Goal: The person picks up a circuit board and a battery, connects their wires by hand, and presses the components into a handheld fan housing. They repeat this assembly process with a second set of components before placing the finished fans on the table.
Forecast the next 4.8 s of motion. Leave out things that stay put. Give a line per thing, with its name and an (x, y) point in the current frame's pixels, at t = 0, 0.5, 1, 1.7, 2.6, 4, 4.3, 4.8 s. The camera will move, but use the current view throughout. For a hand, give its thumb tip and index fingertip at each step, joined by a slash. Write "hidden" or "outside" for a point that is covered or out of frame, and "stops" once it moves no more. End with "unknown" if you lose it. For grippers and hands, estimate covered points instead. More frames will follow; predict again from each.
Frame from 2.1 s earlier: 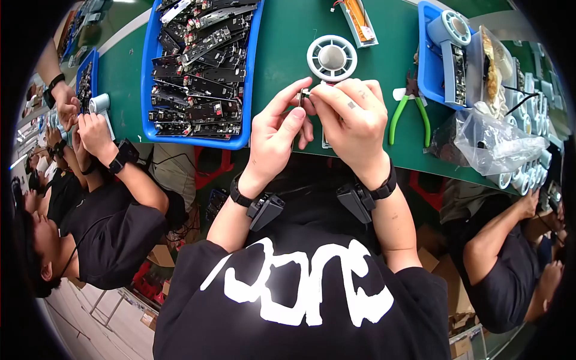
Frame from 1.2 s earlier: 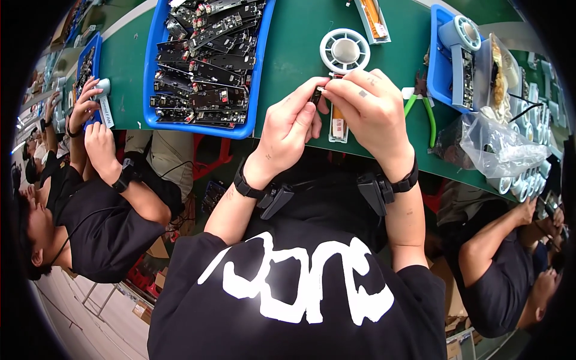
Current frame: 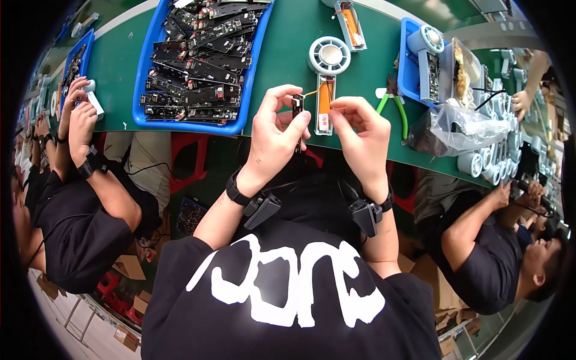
narrow black circuit board: (297, 112) (285, 100) hidden hidden (292, 121) (352, 116) stops
left hand: (305, 114)/(300, 91) (295, 106)/(288, 92) (319, 108)/(314, 98) (314, 116)/(314, 113) (283, 101)/(294, 104) (329, 95)/(333, 87) (328, 95)/(337, 87) (333, 94)/(335, 90)
right hand: (330, 113)/(331, 104) (309, 107)/(309, 96) (334, 94)/(330, 88) (308, 101)/(307, 93) (291, 141)/(304, 102) (352, 99)/(339, 82) (350, 101)/(340, 85) (346, 103)/(338, 86)

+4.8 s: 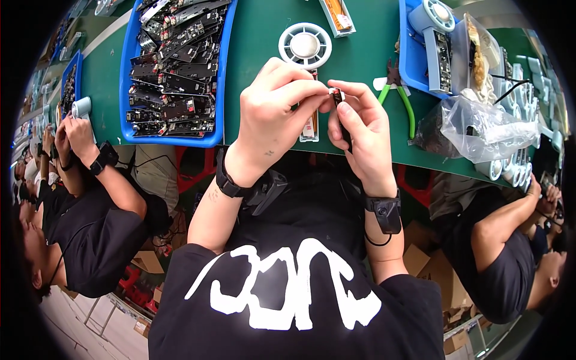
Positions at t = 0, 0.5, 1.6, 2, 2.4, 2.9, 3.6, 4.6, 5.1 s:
narrow black circuit board: (343, 120) (344, 118) (366, 117) (361, 113) (353, 107) (340, 97) (353, 107) (344, 101) (340, 100)
left hand: (322, 94)/(322, 89) (326, 96)/(324, 90) (332, 113)/(325, 108) (333, 121)/(322, 118) (328, 124)/(324, 114) (329, 107)/(311, 92) (326, 91)/(328, 81) (325, 93)/(320, 95) (326, 92)/(319, 91)
right hand: (338, 103)/(329, 82) (340, 105)/(331, 81) (360, 120)/(358, 110) (359, 128)/(355, 113) (349, 133)/(347, 112) (325, 105)/(327, 69) (349, 94)/(350, 72) (339, 110)/(344, 88) (336, 108)/(340, 88)

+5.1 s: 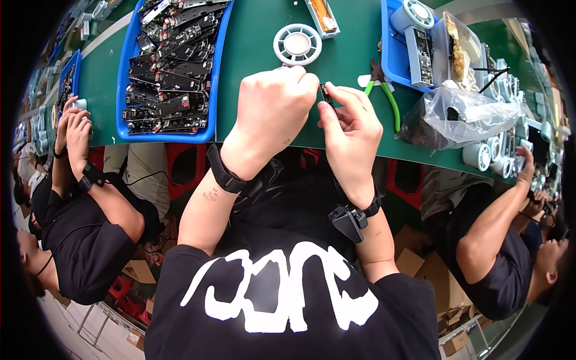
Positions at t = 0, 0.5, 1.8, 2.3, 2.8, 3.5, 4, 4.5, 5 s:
narrow black circuit board: (327, 97) (324, 92) (324, 93) (328, 91) (323, 91) (326, 94) (321, 98) (331, 121) (331, 121)
left hand: (313, 90)/(306, 89) (309, 88)/(306, 85) (312, 93)/(306, 89) (313, 90)/(306, 88) (310, 89)/(303, 89) (311, 93)/(312, 82) (306, 99)/(306, 93) (271, 91)/(273, 85) (275, 87)/(275, 86)
right hand: (323, 105)/(326, 86) (323, 101)/(325, 82) (327, 101)/(324, 82) (328, 100)/(326, 81) (323, 101)/(321, 83) (328, 102)/(321, 87) (323, 108)/(316, 89) outside outside

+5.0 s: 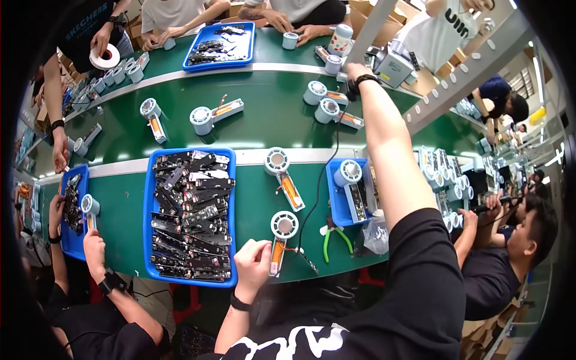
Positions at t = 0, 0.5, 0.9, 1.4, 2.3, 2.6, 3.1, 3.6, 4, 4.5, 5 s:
pair of light blue fan housings: (329, 103) (345, 101) (350, 107) (352, 108) (333, 99) (329, 84) (120, 208) (105, 214) (114, 215) (124, 218) (124, 218)
right hand: (348, 75)/(345, 73) (342, 82)/(341, 82) (354, 104)/(343, 86) (366, 113)/(356, 94) (336, 109)/(343, 96) (330, 84)/(331, 82) (159, 185)/(147, 153) (138, 191)/(109, 192) (136, 192)/(108, 201) (133, 184)/(107, 197) (348, 241)/(335, 169)

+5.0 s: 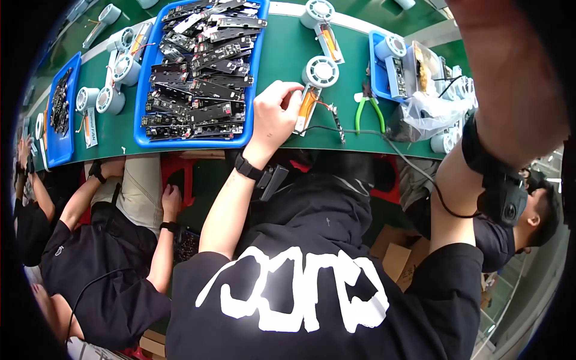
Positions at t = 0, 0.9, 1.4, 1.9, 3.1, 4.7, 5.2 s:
narrow black circuit board: (338, 124) (333, 109) (340, 109) (322, 107) (319, 108) (326, 110) (325, 110)
left hand: (297, 93)/(299, 90) (311, 103)/(308, 86) (315, 97)/(311, 91) (297, 100)/(300, 90) (305, 115)/(307, 100) stops

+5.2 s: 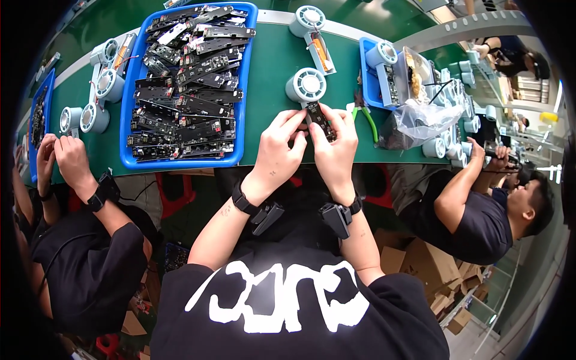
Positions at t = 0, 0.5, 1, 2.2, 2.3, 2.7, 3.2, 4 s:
light blue fan housing with battery: (312, 103) (318, 103) (308, 106) outside outside outside stops
light blue fan housing with battery: outside outside outside outside outside outside outside (311, 114)
left hand: (301, 132)/(306, 110) (303, 133)/(307, 110) (304, 134)/(309, 115) (296, 137)/(302, 126) (297, 137)/(302, 126) (295, 138)/(300, 127) (103, 246)/(106, 224) (191, 78)/(184, 66)
right hand: (314, 124)/(321, 106) (314, 122)/(322, 101) (318, 120)/(325, 101) outside outside outside (347, 6)/outside (338, 104)/(308, 83)

